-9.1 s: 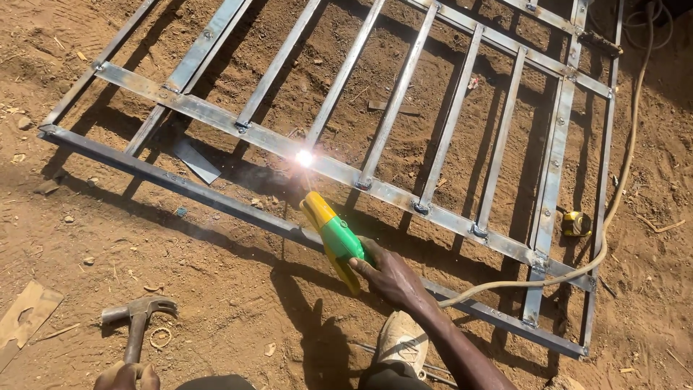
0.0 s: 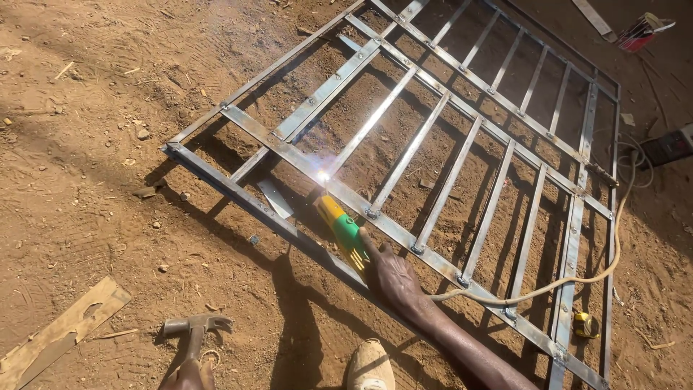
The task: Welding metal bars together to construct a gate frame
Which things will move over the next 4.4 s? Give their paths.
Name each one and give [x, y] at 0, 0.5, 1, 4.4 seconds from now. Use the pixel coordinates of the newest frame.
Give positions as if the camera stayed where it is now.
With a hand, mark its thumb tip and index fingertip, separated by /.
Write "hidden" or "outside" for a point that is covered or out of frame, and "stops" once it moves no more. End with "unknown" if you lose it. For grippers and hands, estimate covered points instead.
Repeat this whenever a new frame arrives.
right hand: [367, 245]/[372, 249] [367, 241]/[376, 249] [368, 264]/[363, 228] [369, 249]/[377, 224]

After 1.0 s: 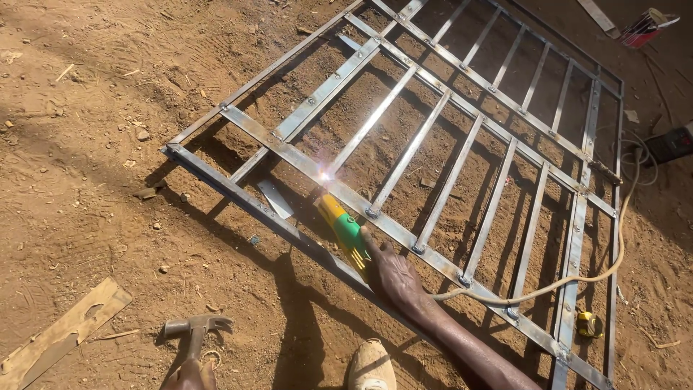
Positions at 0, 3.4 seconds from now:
right hand: [368, 264]/[363, 228] [369, 249]/[376, 223]

